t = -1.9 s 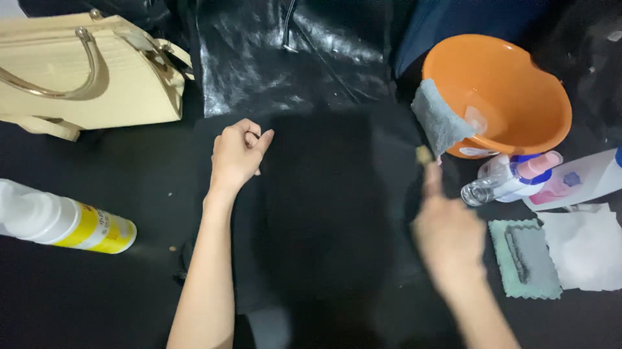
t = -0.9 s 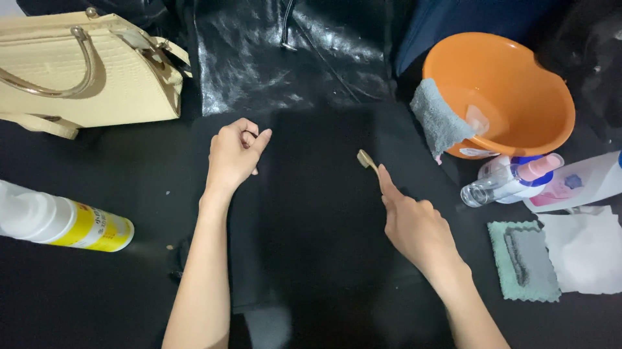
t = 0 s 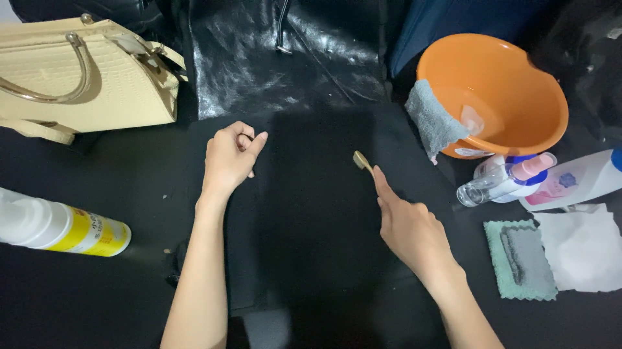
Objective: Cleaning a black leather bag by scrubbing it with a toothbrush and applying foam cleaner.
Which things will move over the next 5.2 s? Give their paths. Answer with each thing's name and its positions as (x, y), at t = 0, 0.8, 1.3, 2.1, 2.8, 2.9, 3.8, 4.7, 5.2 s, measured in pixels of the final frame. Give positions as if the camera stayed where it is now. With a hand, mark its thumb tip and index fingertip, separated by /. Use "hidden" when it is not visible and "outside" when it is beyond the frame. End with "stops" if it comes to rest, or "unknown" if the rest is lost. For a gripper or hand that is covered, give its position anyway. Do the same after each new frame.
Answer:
wooden toothbrush: (375, 177) (374, 178) (375, 178) (424, 170) (364, 185) (391, 167) (430, 174) (375, 151) (353, 184)
matte black bag: (309, 208) (309, 209) (309, 210) (312, 207) (310, 207) (310, 206) (320, 211) (311, 233) (300, 225)
left hand: (260, 138)/(257, 141) (260, 138)/(256, 140) (260, 138)/(256, 141) (266, 132)/(258, 146) (262, 136)/(260, 140) (262, 136)/(260, 140) (256, 128)/(257, 134) (198, 221)/(209, 233) (283, 218)/(261, 175)
right hand: (384, 203)/(375, 175) (388, 204)/(380, 173) (384, 203)/(376, 175) (430, 206)/(440, 198) (379, 230)/(372, 178) (399, 205)/(413, 201) (420, 193)/(429, 159) (386, 166)/(373, 155) (364, 197)/(338, 169)

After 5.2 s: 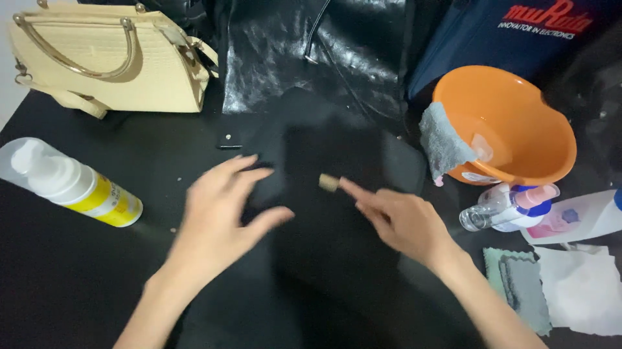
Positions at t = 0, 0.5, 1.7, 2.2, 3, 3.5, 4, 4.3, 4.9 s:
wooden toothbrush: (356, 194) (364, 218) (381, 210) (358, 233) (352, 194) (360, 196) stops
white and yellow foam cleaner bottle: (88, 190) (88, 190) (88, 190) (88, 190) (94, 189) (342, 254) (337, 248) (317, 225) (271, 198)
clear plastic bottle cap: (32, 163) (32, 163) (32, 163) (32, 163) (56, 154) (383, 236) (381, 242) (410, 223) (391, 179)
left hand: (284, 216)/(269, 172) (309, 238)/(318, 194) (304, 239)/(314, 204) (304, 237)/(313, 200) (134, 163)/(101, 168) (360, 273)/(347, 240) (350, 263)/(333, 241) (332, 249)/(319, 224) (302, 207)/(284, 153)
right hand: (364, 208)/(343, 178) (370, 238)/(347, 200) (387, 219)/(349, 187) (360, 233)/(332, 201) (352, 210)/(349, 180) (357, 246)/(356, 218) (349, 245)/(363, 225) (365, 217)/(394, 205) (380, 187)/(406, 165)

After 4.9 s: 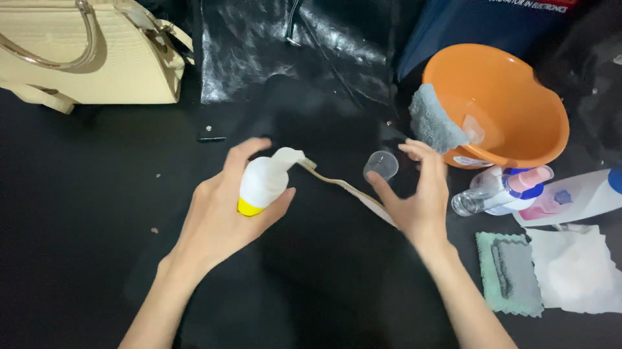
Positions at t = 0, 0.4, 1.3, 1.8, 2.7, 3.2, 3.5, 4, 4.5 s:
wooden toothbrush: (354, 192) (328, 194) (323, 198) (322, 200) (329, 197) (338, 201) stops
white and yellow foam cleaner bottle: (256, 194) (250, 196) (258, 204) (257, 205) (227, 210) (224, 226) (254, 249) (262, 266) (267, 263)
clear plastic bottle cap: (381, 167) (381, 167) (381, 167) (381, 167) (381, 167) (381, 167) (361, 188) (319, 236) (312, 229)
left hand: (289, 203)/(267, 146) (272, 201)/(279, 149) (266, 216)/(281, 173) (266, 217)/(278, 177) (263, 203)/(258, 142) (258, 213)/(254, 149) (295, 256)/(293, 165) (311, 279)/(317, 183) (316, 272)/(327, 194)
right hand: (371, 177)/(397, 153) (339, 207)/(333, 191) (329, 207)/(324, 195) (328, 209)/(322, 196) (334, 211)/(328, 194) (374, 186)/(399, 145) (354, 207)/(365, 171) (344, 241)/(331, 219) (343, 229)/(325, 208)

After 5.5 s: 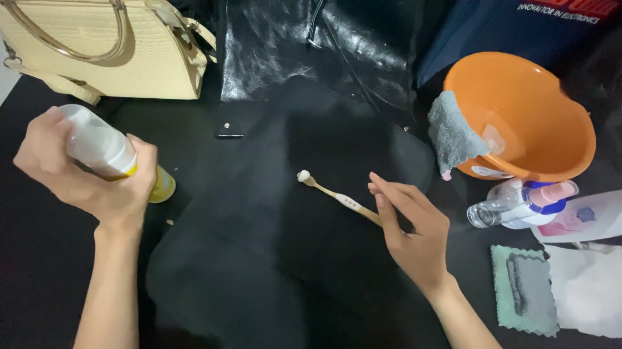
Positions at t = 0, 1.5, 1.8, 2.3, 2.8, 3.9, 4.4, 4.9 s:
wooden toothbrush: (350, 204) (376, 133) (371, 140) (385, 128) (369, 132) (370, 128) (360, 135) (344, 148)
white and yellow foam cleaner bottle: (131, 165) (138, 136) stops
clear plastic bottle cap: (87, 133) (94, 97) stops
left hand: (125, 134)/(69, 123) (234, 156)/(232, 145) (243, 157)/(236, 148) (247, 161)/(237, 149) stops
right hand: (379, 199)/(374, 177) (379, 145)/(374, 141) (378, 144)/(371, 139) (391, 137)/(383, 123) (379, 137)/(370, 131) (377, 147)/(361, 137) (375, 145)/(358, 140) (366, 159)/(343, 143)

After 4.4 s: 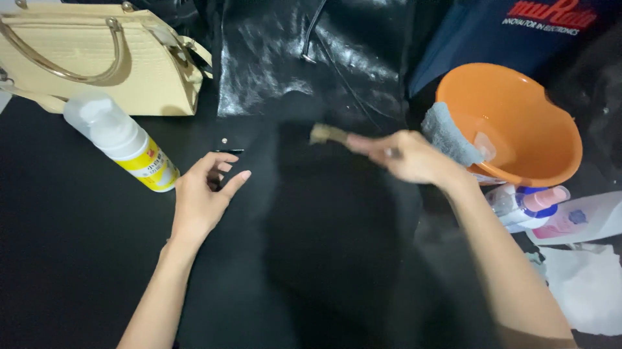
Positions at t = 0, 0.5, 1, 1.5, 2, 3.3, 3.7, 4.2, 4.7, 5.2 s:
wooden toothbrush: (355, 142) (339, 156) (342, 148) (352, 143) (334, 175) (340, 162) (336, 175) (297, 239) (329, 166) (297, 227)
left hand: (244, 174)/(234, 161) (243, 174)/(234, 160) (244, 175)/(241, 158) (246, 174)/(243, 155) stops
right hand: (370, 152)/(353, 148) (362, 166)/(338, 152) (364, 173)/(341, 160) (373, 170)/(344, 148) (367, 190)/(332, 169) (367, 193)/(332, 171) (364, 219)/(320, 183) (339, 246)/(323, 240) (355, 213)/(322, 177) (343, 236)/(313, 219)

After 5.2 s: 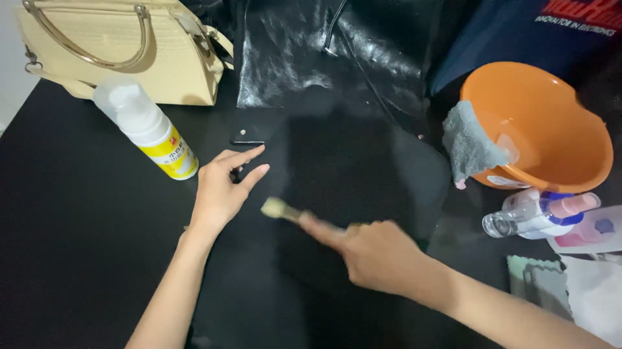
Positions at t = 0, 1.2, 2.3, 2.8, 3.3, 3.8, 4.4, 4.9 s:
wooden toothbrush: (311, 222) (384, 133) (389, 148) (391, 137) (379, 155) (344, 214) (363, 187) (327, 236)
matte black bag: (318, 213) (312, 222) (314, 224) (315, 225) (317, 225) (316, 223) (316, 223) (317, 217)
right hand: (358, 234)/(327, 215) (405, 165)/(382, 141) (401, 174)/(385, 156) (407, 162)/(392, 134) (396, 180)/(377, 162) (392, 226)/(349, 203) (392, 223)/(356, 193) (371, 257)/(331, 227)

